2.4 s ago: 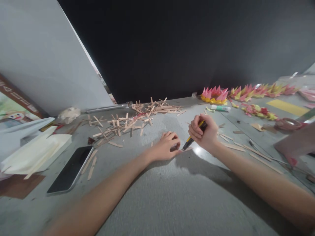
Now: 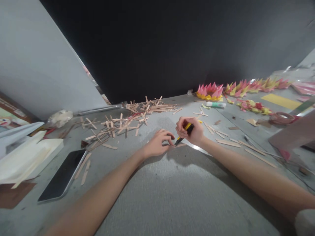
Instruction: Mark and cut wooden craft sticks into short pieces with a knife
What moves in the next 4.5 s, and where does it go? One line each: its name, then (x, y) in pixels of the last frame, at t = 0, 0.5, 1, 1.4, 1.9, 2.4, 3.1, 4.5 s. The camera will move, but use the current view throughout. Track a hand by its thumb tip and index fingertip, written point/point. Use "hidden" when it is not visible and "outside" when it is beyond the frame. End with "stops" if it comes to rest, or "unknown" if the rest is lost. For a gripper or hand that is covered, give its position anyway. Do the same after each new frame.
yellow and black utility knife: (184, 133) (184, 132) (185, 135) (177, 132) (179, 129) (177, 133) (176, 135) (176, 135)
wooden craft stick: (179, 146) (171, 147) (171, 147) (171, 147) (160, 142) (163, 143) stops
left hand: (174, 146)/(172, 148) (167, 137)/(171, 138) (163, 132)/(166, 133) (150, 128)/(152, 127) (151, 131)/(153, 127) (152, 135)/(158, 128) (155, 136)/(161, 129) (155, 136)/(161, 129)
right hand: (186, 120)/(184, 130) (179, 125)/(188, 134) (178, 124)/(184, 136) (179, 122)/(174, 131) (185, 123)/(177, 127) (177, 132)/(173, 132) (176, 133)/(171, 134) (176, 134)/(171, 135)

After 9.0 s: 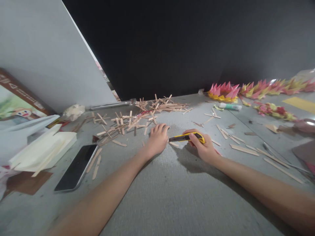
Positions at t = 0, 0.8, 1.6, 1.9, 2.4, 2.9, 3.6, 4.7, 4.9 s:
yellow and black utility knife: (187, 137) (187, 137) (187, 140) (187, 141) (191, 148) (192, 150) (192, 154) stops
right hand: (190, 135)/(183, 137) (190, 135)/(183, 137) (188, 139)/(182, 140) (188, 143)/(182, 141) (192, 146)/(184, 146) (191, 149)/(182, 149) (189, 153)/(181, 155) (191, 152)/(183, 155) (191, 151)/(184, 154)

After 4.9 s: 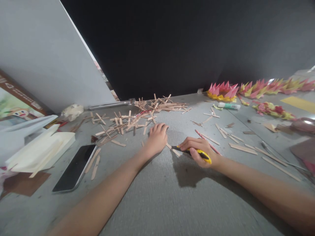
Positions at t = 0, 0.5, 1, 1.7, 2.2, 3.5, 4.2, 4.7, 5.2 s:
right hand: (190, 150)/(183, 153) (191, 150)/(183, 154) (191, 149)/(183, 153) (191, 149)/(183, 153) (191, 148)/(184, 153) (188, 146)/(183, 150) (192, 143)/(182, 148) (194, 147)/(182, 151) (193, 149)/(182, 152)

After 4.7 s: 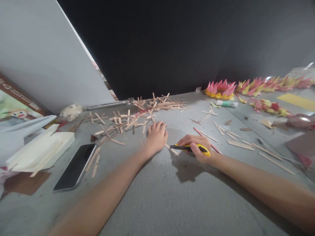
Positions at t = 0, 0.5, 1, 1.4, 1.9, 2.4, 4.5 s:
yellow and black utility knife: (191, 148) (191, 149) (190, 149) (190, 148) (189, 136) (189, 140) (195, 129)
wooden craft stick: (171, 149) (171, 149) (171, 149) (173, 150) (177, 151) (181, 153) (177, 130)
left hand: (165, 131)/(168, 126) (165, 131)/(167, 127) (166, 129)/(170, 129) (184, 150)/(177, 149) (180, 141)/(180, 147) (179, 146)/(179, 150) (155, 124)/(158, 122)
right hand: (191, 144)/(180, 148) (191, 146)/(181, 149) (189, 144)/(181, 150) (187, 144)/(182, 150) (180, 135)/(184, 145) (175, 140)/(179, 150) (200, 124)/(193, 122)

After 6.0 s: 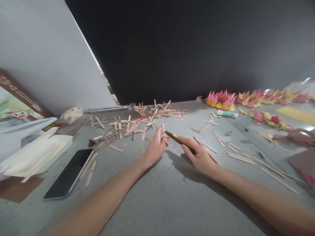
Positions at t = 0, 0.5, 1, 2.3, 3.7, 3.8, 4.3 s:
yellow and black utility knife: (181, 141) (181, 142) (182, 141) (180, 142) (176, 137) stops
left hand: (165, 136)/(166, 128) (165, 137)/(166, 130) (165, 138)/(166, 130) (172, 138)/(168, 130) stops
right hand: (183, 147)/(176, 139) (184, 146)/(177, 139) (184, 145)/(177, 139) (181, 148)/(173, 138) (175, 140)/(172, 140) (176, 139)/(171, 139) (179, 139)/(171, 137)

